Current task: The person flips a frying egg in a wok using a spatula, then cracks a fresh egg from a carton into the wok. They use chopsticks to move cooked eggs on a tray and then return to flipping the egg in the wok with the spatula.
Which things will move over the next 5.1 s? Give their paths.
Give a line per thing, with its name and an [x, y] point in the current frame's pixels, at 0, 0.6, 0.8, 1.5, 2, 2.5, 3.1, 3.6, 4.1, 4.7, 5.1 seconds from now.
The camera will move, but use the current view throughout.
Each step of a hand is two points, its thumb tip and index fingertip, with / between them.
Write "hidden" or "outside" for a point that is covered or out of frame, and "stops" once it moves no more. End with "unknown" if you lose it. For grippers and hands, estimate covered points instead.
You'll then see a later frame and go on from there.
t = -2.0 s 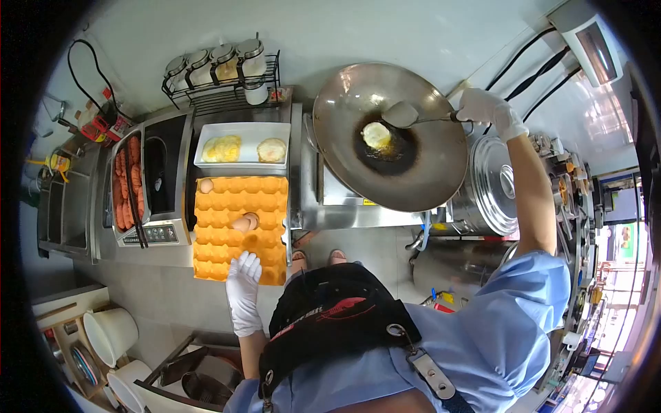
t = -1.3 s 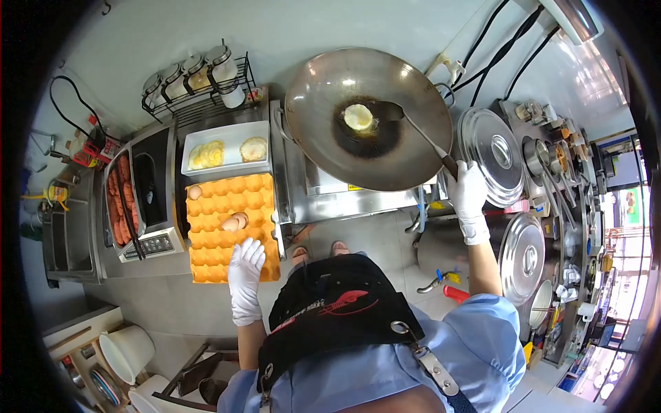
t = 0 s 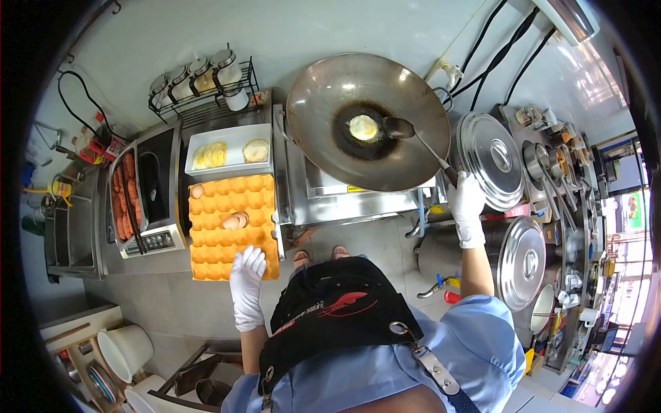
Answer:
metal spatula with dark handle: [424, 144] [412, 159] [412, 150] [416, 133] [423, 136] [411, 162] [417, 159] [415, 155] [420, 140] [388, 125] [392, 125]
right hand: [453, 185]/[461, 182] [450, 191]/[457, 189] [449, 187]/[455, 183] [440, 187]/[450, 171] [439, 194]/[448, 185] [442, 212]/[450, 197] [437, 217]/[446, 201] [434, 213]/[444, 198] [441, 196]/[450, 181] [429, 147]/[424, 135] [436, 146]/[429, 132]

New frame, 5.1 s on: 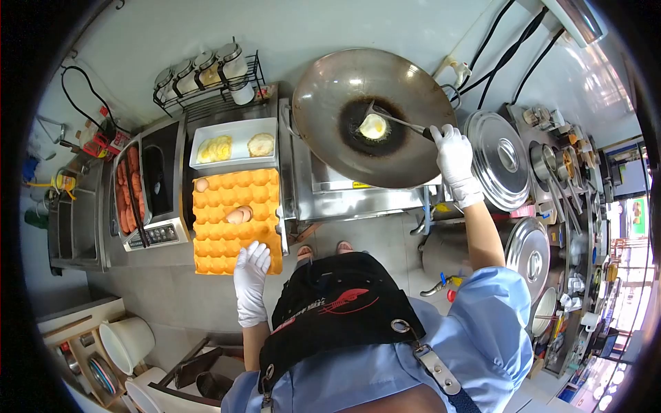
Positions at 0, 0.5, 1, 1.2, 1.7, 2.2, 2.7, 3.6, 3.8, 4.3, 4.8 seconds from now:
metal spatula with dark handle: [399, 121] [414, 120] [425, 136] [426, 142] [423, 139] [416, 115] [410, 110] [417, 132] [401, 130] [401, 123] [417, 128]
right hand: [443, 144]/[436, 129] [453, 157]/[450, 142] [464, 173]/[462, 158] [467, 176]/[464, 163] [465, 167]/[462, 156] [457, 145]/[453, 131] [444, 145]/[445, 132] [440, 151]/[438, 155] [425, 146]/[422, 151] [427, 148]/[423, 149] [435, 152]/[435, 152]

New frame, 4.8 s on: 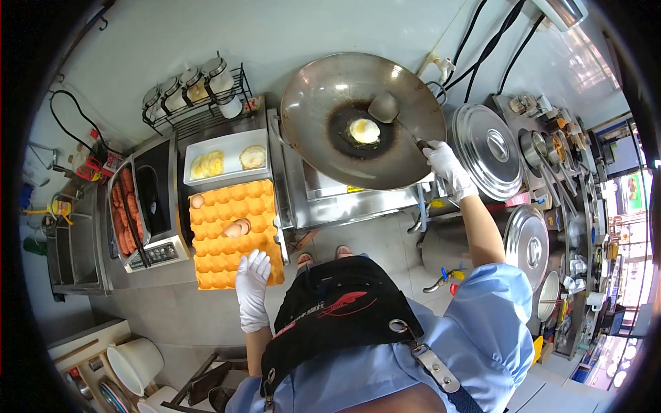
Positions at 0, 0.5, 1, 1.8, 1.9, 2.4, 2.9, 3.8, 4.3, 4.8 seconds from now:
metal spatula with dark handle: [405, 128] [386, 120] [400, 122] [423, 135] [425, 134] [413, 134] [387, 136] [400, 128] [408, 130] [417, 137]
right hand: [424, 150]/[424, 150] [411, 135]/[408, 141] [425, 146]/[424, 142] [446, 185]/[453, 171] [447, 185]/[455, 172] [431, 165]/[435, 156] [410, 154]/[406, 155] [419, 158]/[421, 152] [430, 168]/[438, 157] [442, 184]/[450, 170]

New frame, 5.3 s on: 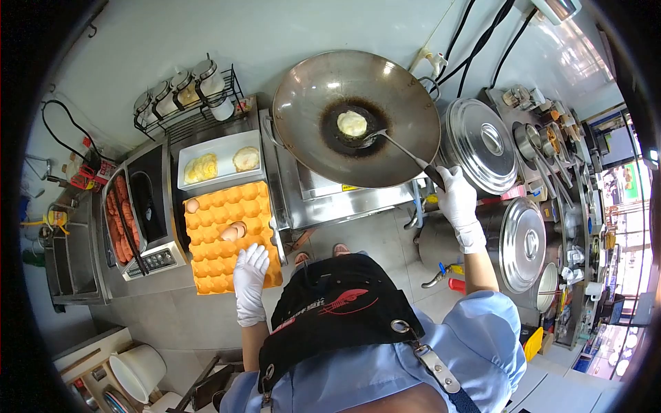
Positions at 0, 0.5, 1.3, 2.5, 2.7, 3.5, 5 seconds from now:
metal spatula with dark handle: [400, 148] [394, 131] [417, 130] [411, 148] [421, 150] [403, 146] [406, 145]
right hand: [442, 187]/[441, 170] [435, 166]/[432, 152] [450, 175]/[454, 161] [444, 183]/[443, 176] [446, 182]/[447, 179] [437, 184]/[439, 167] [430, 197]/[439, 179]

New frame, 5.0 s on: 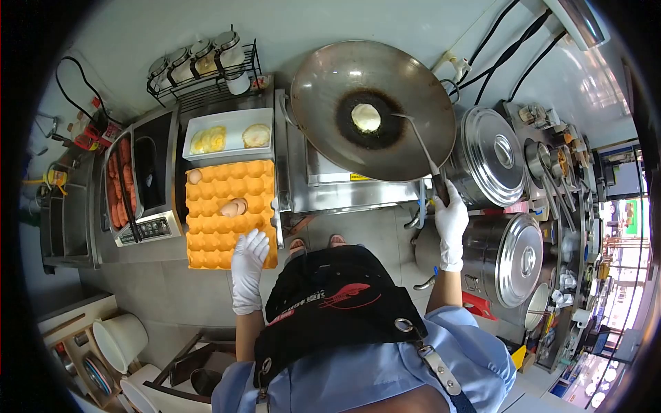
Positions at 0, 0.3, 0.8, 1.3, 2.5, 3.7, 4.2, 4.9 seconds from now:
metal spatula with dark handle: [421, 142] [419, 148] [420, 151] [419, 152] [417, 153] [431, 131] [424, 128] [396, 116]
right hand: [439, 198]/[450, 181] [435, 202]/[447, 188] [435, 204]/[446, 191] [435, 205]/[446, 190] [436, 206]/[446, 191] [451, 177]/[455, 170] [445, 156]/[445, 150] [426, 133]/[420, 135]

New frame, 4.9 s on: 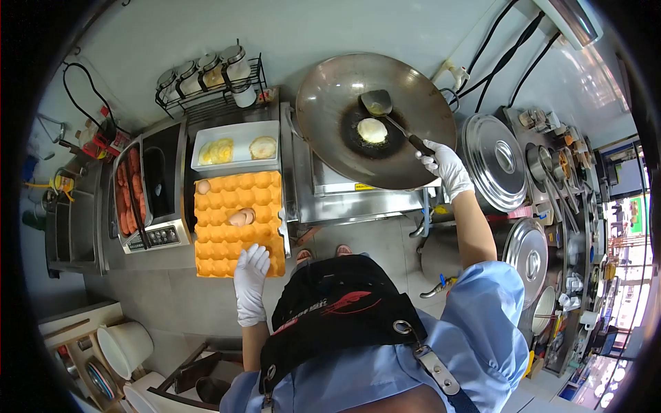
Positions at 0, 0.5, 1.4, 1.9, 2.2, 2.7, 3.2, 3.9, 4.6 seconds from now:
metal spatula with dark handle: [398, 126] [407, 128] [398, 127] [408, 132] [411, 134] [429, 140] [435, 149] [412, 105] [445, 128]
fried egg: [372, 130] [372, 130] [372, 130] [372, 130] [372, 130] [372, 130] [372, 130] [348, 109] [374, 129]
right hand: [427, 142]/[422, 144] [434, 154]/[428, 151] [428, 146]/[422, 149] [436, 157]/[429, 155] [436, 166]/[434, 159] [459, 175]/[459, 166] [466, 147]/[466, 156] [455, 97]/[466, 110] [478, 143]/[480, 151]

